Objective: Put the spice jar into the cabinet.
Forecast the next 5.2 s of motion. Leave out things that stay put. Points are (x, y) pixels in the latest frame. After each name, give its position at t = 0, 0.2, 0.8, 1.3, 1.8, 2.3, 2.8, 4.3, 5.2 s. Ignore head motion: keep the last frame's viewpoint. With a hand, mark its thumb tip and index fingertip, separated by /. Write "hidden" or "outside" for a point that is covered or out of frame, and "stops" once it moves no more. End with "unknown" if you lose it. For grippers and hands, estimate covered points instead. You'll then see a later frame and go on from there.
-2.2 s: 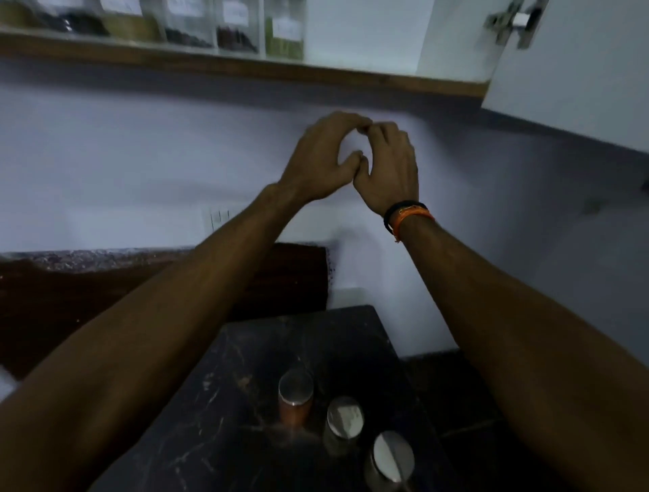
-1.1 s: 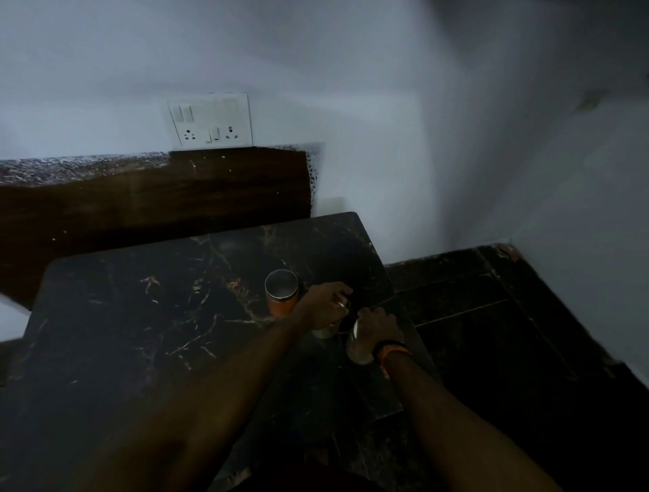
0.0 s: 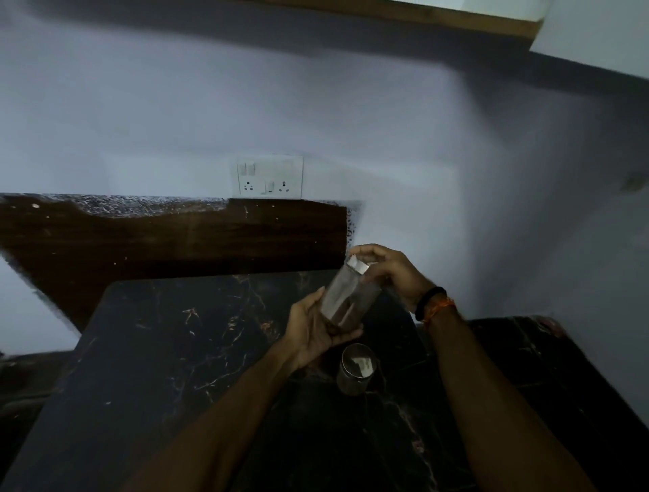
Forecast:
steel-lidded glass jar of brown spice: (348, 294) (345, 277) (339, 237) (343, 184) (369, 12) outside outside outside outside
left hand: (326, 291)/(350, 294) (326, 280)/(339, 279) (330, 256)/(326, 237) (343, 219)/(322, 179) (359, 80)/(338, 16) outside outside outside outside
right hand: (362, 280)/(348, 255) (354, 258)/(348, 240) (354, 214)/(340, 216) (364, 160)/(341, 168) outside outside outside outside outside

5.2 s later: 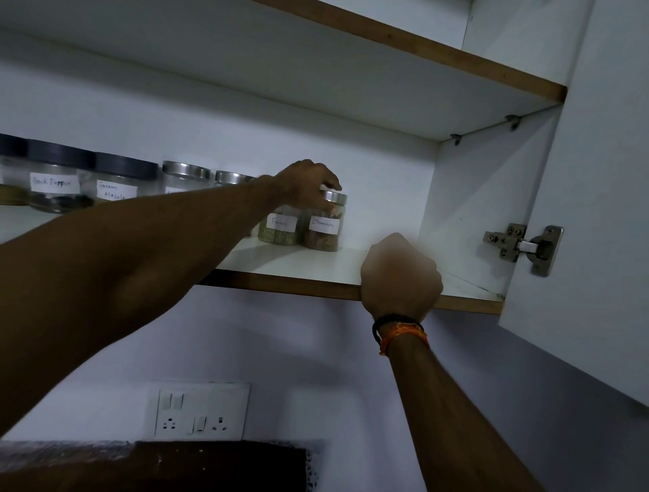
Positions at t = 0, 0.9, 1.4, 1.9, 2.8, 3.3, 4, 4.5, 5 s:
left hand: (335, 205)/(335, 187) (330, 300)/(339, 266) outside/(266, 435) outside outside outside outside outside outside
right hand: (387, 243)/(381, 253) (359, 281)/(356, 282) (301, 485)/(305, 421) outside outside outside outside outside (287, 457)/(280, 426)

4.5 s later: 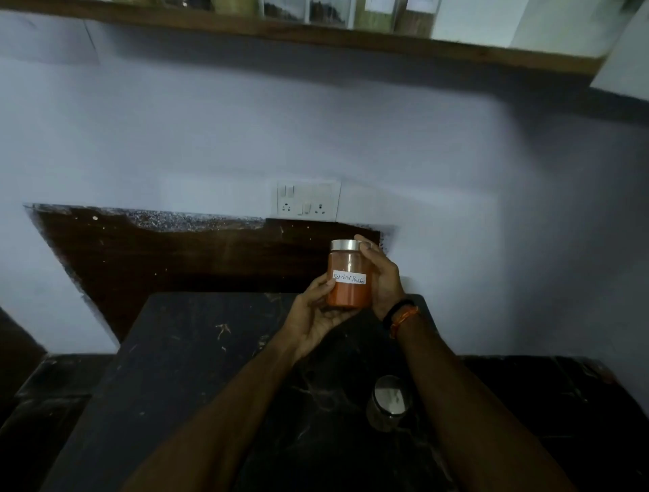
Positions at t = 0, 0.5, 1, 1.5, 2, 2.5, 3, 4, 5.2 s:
steel-lidded jar of red chilli powder: (349, 274) (390, 197) (421, 130) (456, 70) (487, 16) outside (471, 4) (465, 12) (461, 19)
left hand: (337, 284)/(341, 274) (374, 209)/(379, 199) (404, 143)/(407, 132) (471, 22)/(456, 43) outside outside outside outside (487, 9)/outside
right hand: (361, 247)/(356, 240) (407, 166)/(394, 161) (441, 92)/(430, 87) (494, 9)/(477, 4) outside outside/(525, 0) (541, 12)/(527, 33) (549, 9)/(530, 37) (524, 26)/(513, 63)

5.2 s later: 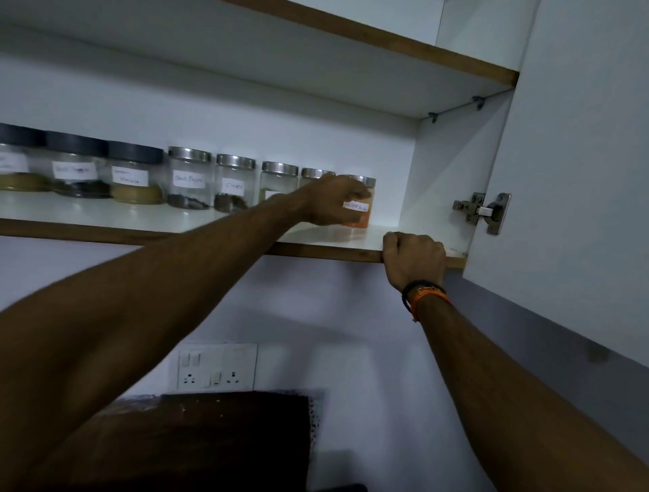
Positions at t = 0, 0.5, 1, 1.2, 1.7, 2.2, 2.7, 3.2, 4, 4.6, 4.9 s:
steel-lidded glass jar of brown spice: hidden outside outside outside outside outside outside outside outside (329, 377) (341, 319)
left hand: (362, 216)/(364, 193) (358, 300)/(364, 275) outside/(334, 474) outside outside outside outside outside outside (316, 415)/(308, 352) (326, 357)/(318, 300)
right hand: (395, 231)/(394, 255) (385, 315)/(390, 281) (363, 487)/(361, 450) outside outside outside outside outside (314, 463)/(305, 444) (356, 335)/(345, 321) (366, 282)/(357, 270)

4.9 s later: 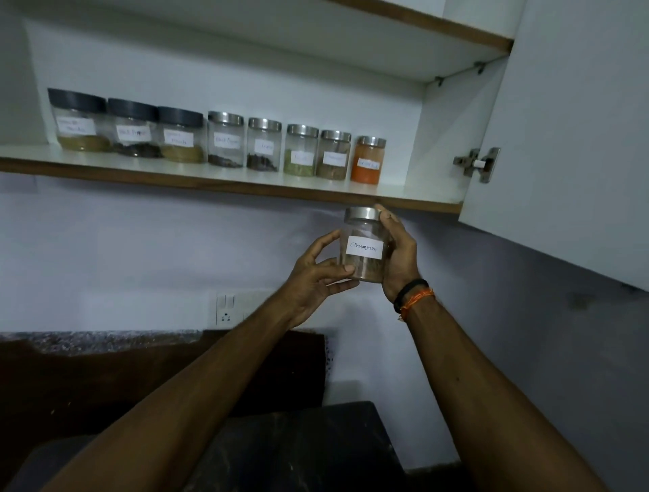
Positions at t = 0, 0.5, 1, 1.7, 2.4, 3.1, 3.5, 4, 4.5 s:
steel-lidded glass jar of brown spice: (364, 244) (376, 200) (385, 178) (396, 145) (389, 157) (410, 163) stops
left hand: (353, 271)/(344, 234) (363, 228)/(358, 195) (389, 152)/(381, 156) (400, 128)/(392, 128) (394, 143)/(386, 137) (420, 152)/(408, 149) (414, 154)/(405, 147) (408, 153)/(400, 145) (406, 146)/(404, 127)
right hand: (383, 218)/(374, 212) (395, 174)/(385, 165) (401, 154)/(402, 145) (435, 139)/(415, 147) (434, 183)/(422, 182) (435, 182)/(422, 188) (433, 183)/(421, 189) (433, 184)/(421, 190) (434, 185)/(422, 195)

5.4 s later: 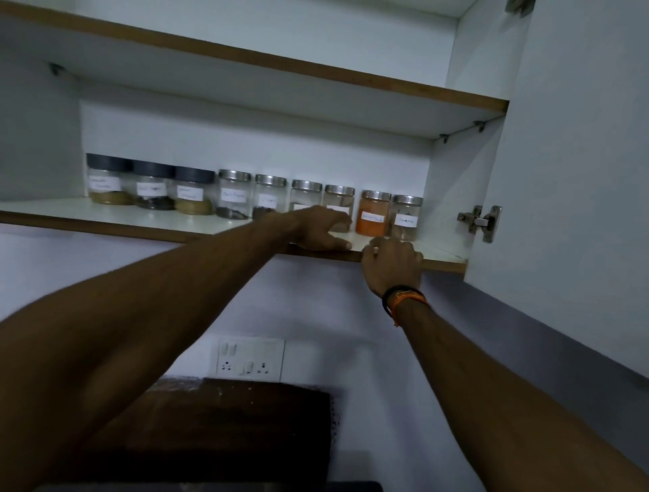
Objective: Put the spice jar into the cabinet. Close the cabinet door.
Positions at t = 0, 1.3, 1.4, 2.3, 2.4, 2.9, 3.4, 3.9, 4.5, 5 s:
wood-grain cabinet door with white inside: hidden hidden hidden hidden hidden hidden outside outside (52, 18) (75, 38)
left hand: (352, 243)/(349, 216) outside outside unknown
right hand: (372, 244)/(374, 248) outside outside unknown

